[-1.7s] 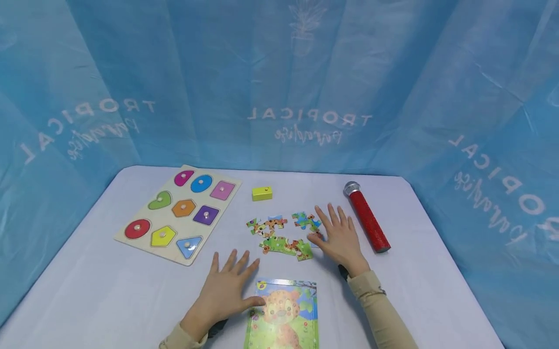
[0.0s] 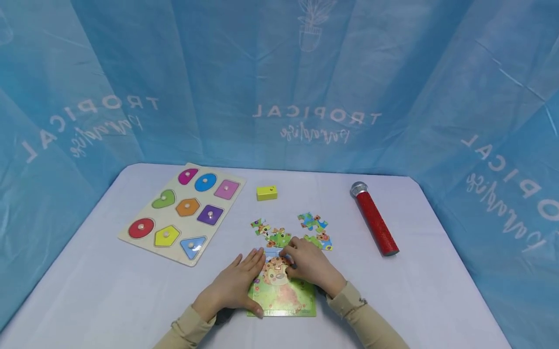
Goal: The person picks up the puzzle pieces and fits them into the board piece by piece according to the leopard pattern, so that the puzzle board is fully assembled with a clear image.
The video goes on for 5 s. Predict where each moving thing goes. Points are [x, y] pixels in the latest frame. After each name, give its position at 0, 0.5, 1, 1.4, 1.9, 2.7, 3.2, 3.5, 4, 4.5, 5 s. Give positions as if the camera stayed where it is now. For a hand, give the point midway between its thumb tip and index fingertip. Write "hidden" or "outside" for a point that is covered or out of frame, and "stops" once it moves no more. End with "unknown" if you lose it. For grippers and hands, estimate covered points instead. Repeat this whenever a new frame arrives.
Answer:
blue leafy corner puzzle piece: [307, 220] [310, 220] [313, 221] [311, 241] [301, 261] stops
green and blue edge puzzle piece: [319, 225] [319, 225] [319, 225] [319, 225] [319, 225] [316, 225] [323, 223] [320, 223] [307, 242] [305, 278] [303, 278]
right hand: [278, 259] [290, 228] [303, 220] [302, 232] [293, 254] [305, 230] [313, 223] [313, 221] [302, 238] [298, 267] [296, 272]

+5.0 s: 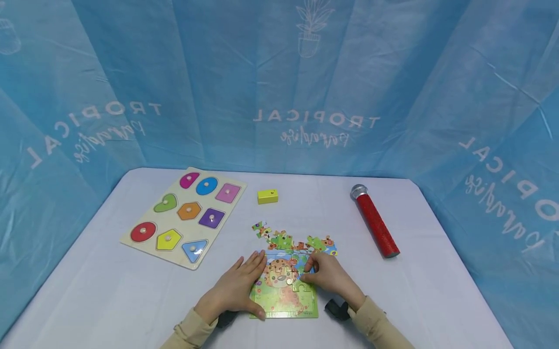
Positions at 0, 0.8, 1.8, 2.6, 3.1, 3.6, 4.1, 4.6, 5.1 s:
green leopard tail corner piece: [316, 243] [316, 245] [319, 257] [306, 308] stops
orange and blue edge puzzle piece: [329, 244] [329, 244] [329, 244] [329, 244] [329, 244] [331, 246] [332, 247] [294, 266] [285, 266]
right hand: [297, 274] [307, 249] [310, 252] [293, 298] [307, 264] [322, 244] [322, 253] [286, 254] [268, 258]

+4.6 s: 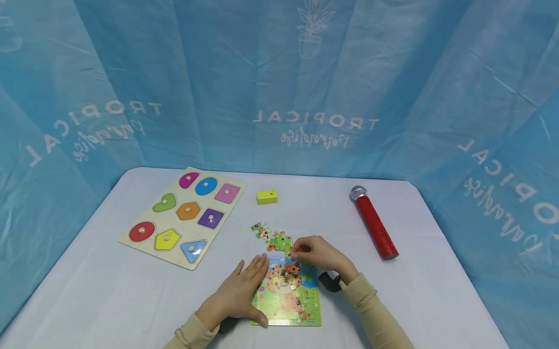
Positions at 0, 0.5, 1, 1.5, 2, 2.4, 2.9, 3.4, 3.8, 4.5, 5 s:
multicolored edge puzzle piece: [259, 229] [259, 229] [259, 229] [259, 230] [263, 229] [266, 230] [279, 283] [270, 288] stops
green grass corner puzzle piece: [280, 240] [280, 240] [280, 240] [280, 240] [280, 240] [280, 240] [280, 240] [280, 240] [280, 240] [286, 243] [299, 245]
right hand: [285, 255] [267, 259] [264, 258] [258, 233] [259, 228] [264, 231] [275, 274] [268, 281] [269, 275] [281, 238] [299, 242]

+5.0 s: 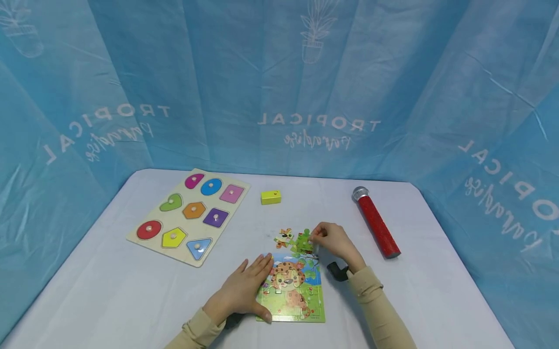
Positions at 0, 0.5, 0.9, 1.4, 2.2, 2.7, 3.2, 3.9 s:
green grass corner puzzle piece: [303, 241] [274, 296] [274, 302] stops
leopard face puzzle piece: [285, 236] [285, 236] [285, 236] [285, 236] [284, 236] [286, 234] [294, 237] [289, 278]
right hand: [302, 241] [274, 289] [274, 295] [272, 294] [278, 237] [277, 235] [285, 243] [282, 273]

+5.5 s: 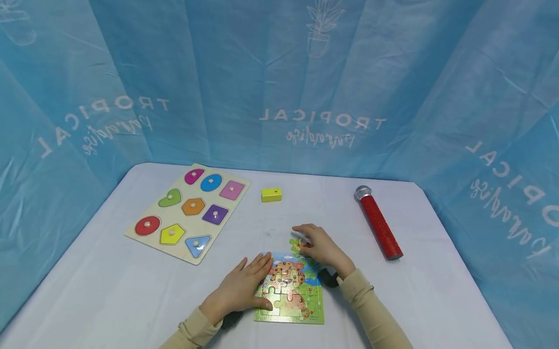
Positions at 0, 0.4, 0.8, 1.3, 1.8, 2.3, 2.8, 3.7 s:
green and orange leopard paws piece: [299, 245] [304, 246] [326, 241] [327, 242] [326, 240] [298, 283] [296, 298] [291, 302]
right hand: [289, 239] [296, 243] [317, 238] [322, 241] [319, 242] [295, 276] [290, 290] [278, 297]

